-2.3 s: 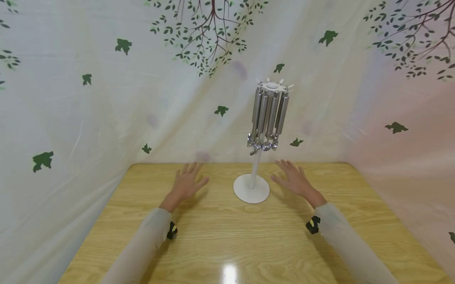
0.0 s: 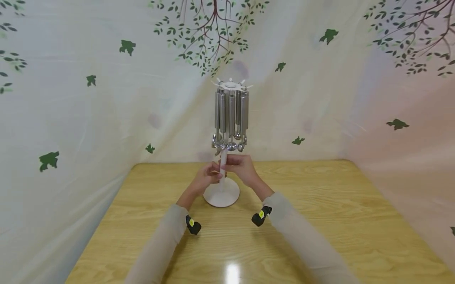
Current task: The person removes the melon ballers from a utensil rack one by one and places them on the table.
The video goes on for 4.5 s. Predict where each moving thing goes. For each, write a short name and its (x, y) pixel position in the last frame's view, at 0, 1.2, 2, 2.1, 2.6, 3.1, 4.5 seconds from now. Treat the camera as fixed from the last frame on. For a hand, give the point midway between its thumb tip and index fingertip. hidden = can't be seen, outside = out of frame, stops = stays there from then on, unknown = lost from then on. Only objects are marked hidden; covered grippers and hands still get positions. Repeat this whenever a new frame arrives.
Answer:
white utensil rack: (224, 159) (192, 161) (186, 162) stops
steel melon baller with small scoop: (245, 119) (205, 120) (196, 121) stops
left hand: (223, 174) (193, 174) (187, 174) (188, 174) (187, 174) (189, 173) (188, 167)
right hand: (222, 163) (191, 163) (185, 163) (185, 163) (185, 164) (197, 154) (193, 109)

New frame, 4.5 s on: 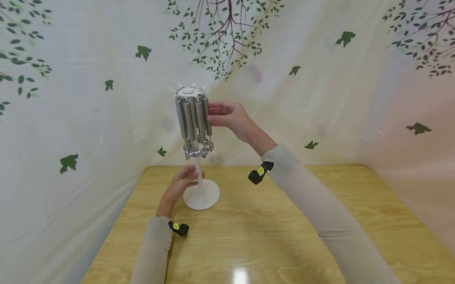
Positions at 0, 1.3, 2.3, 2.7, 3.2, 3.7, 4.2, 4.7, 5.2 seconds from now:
steel melon baller with small scoop: (208, 125) (210, 123) (221, 118) (233, 134) (250, 162) (253, 182) (247, 189) (237, 190) (233, 192)
right hand: (208, 113) (209, 111) (219, 106) (232, 122) (249, 151) (252, 172) (247, 178) (237, 179) (233, 180)

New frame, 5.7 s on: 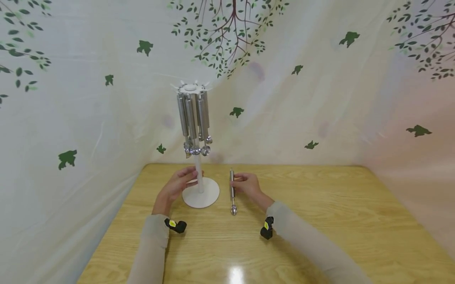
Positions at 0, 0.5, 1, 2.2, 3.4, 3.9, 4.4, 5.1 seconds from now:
right hand: (233, 180) (233, 182) (232, 183) (232, 185) (212, 122) (206, 121) (204, 122) (206, 125)

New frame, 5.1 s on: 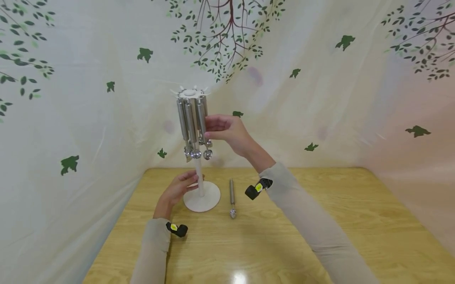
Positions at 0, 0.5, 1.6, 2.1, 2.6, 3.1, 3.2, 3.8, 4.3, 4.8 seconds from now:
steel melon baller with large round scoop: (203, 128) (205, 130) (214, 129) (224, 138) (235, 150) (240, 164) (241, 166) (243, 179) (242, 187) (242, 192)
right hand: (205, 129) (207, 128) (217, 129) (226, 137) (237, 148) (241, 160) (242, 162) (244, 173) (243, 181) (242, 185)

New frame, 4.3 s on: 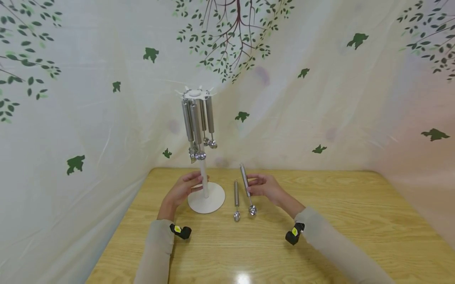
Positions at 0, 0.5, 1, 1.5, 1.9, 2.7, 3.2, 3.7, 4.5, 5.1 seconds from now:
steel melon baller with large round scoop: (247, 189) (247, 194) (248, 196) (248, 197) (246, 197) (247, 199) stops
right hand: (248, 183) (247, 186) (248, 189) (248, 190) (247, 190) (247, 192) stops

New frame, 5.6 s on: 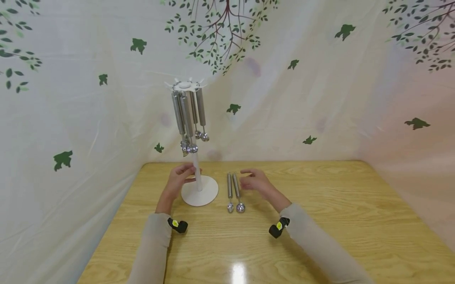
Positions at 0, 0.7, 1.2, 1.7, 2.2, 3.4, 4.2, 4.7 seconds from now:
right hand: (241, 176) (224, 132) (206, 121) (193, 119) (188, 122) (187, 123) (189, 120) (187, 119)

